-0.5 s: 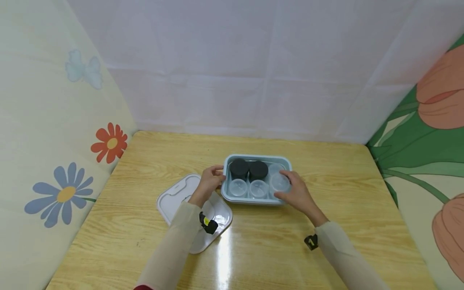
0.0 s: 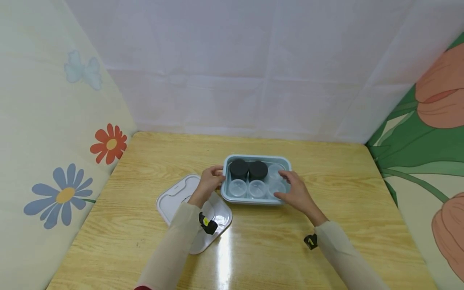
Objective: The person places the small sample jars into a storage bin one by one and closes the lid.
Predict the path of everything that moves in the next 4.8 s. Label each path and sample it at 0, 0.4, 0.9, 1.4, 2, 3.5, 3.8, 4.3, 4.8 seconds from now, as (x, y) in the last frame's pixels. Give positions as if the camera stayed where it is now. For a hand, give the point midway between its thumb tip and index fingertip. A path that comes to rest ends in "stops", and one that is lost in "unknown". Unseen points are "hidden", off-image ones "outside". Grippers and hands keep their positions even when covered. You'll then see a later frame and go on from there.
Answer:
left hand: (217, 173) (217, 173) (213, 173) (197, 175) (178, 179) (143, 198) (145, 199) stops
right hand: (269, 183) (268, 182) (267, 182) (259, 183) (245, 187) (221, 215) (222, 216) (221, 217) (218, 218)

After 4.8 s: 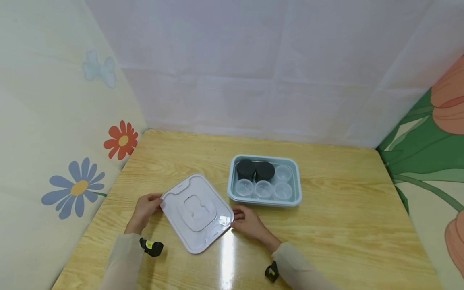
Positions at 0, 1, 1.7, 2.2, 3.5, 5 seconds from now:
white rectangular bin lid: (197, 213) (185, 209) (186, 203) (195, 197) (226, 181) (252, 165)
left hand: (154, 198) (139, 194) (139, 188) (146, 180) (176, 159) (201, 143)
right hand: (224, 217) (215, 213) (216, 205) (227, 198) (260, 190) (279, 194)

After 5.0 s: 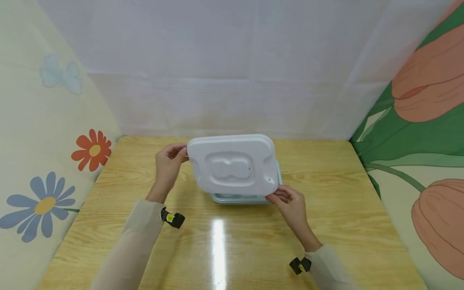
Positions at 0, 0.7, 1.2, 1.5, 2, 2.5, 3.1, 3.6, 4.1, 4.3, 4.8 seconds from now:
white rectangular bin lid: (233, 165) (242, 166) (244, 169) (246, 171) (247, 172) stops
left hand: (180, 147) (195, 148) (201, 152) (204, 154) (206, 157) (206, 159) stops
right hand: (261, 191) (271, 190) (274, 191) stops

